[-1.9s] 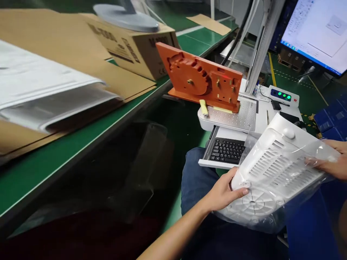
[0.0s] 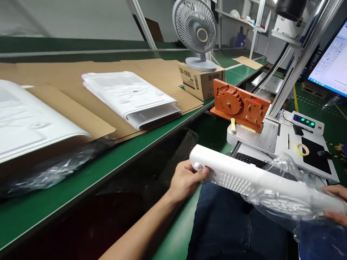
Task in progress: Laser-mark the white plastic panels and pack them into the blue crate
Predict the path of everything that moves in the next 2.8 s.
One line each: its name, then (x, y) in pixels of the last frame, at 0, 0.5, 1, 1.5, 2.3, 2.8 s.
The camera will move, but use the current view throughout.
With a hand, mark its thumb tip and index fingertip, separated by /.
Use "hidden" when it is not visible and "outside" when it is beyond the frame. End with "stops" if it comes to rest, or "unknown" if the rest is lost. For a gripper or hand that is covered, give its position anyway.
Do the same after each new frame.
white plastic vented panel: (263, 184) (273, 154) (284, 123) (295, 91) (262, 164) (245, 124)
clear plastic bag: (296, 196) (323, 198) outside (286, 233) (328, 221) (291, 171)

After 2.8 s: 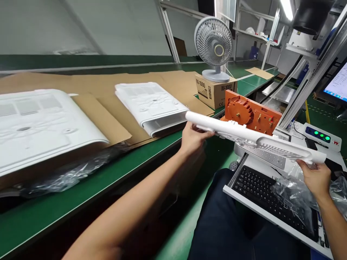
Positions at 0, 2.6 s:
white plastic vented panel: (255, 139) (256, 124)
clear plastic bag: (306, 199) outside
left hand: (217, 129)/(203, 120) (297, 236)/(292, 213)
right hand: (297, 158)/(304, 158) outside

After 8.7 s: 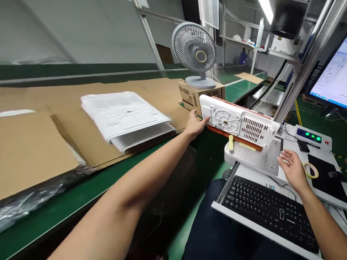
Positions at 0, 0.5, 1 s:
right hand: (277, 158)/(283, 151) (259, 136)/(266, 136) (260, 136)/(266, 136)

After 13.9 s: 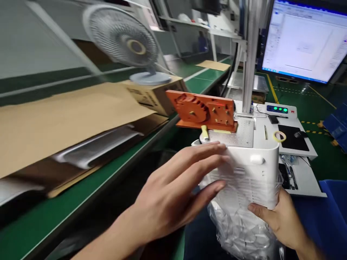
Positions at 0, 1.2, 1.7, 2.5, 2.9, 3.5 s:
white plastic vented panel: (244, 191) (189, 163) (204, 84) (213, 146) (204, 161) (204, 114)
clear plastic bag: (244, 217) hidden hidden (299, 157) (286, 190) (264, 159)
left hand: (215, 183)/(229, 162) (67, 156)/(93, 166) (173, 159)/(189, 151) (181, 152)/(152, 137) (168, 165)/(145, 161) (165, 121)/(151, 117)

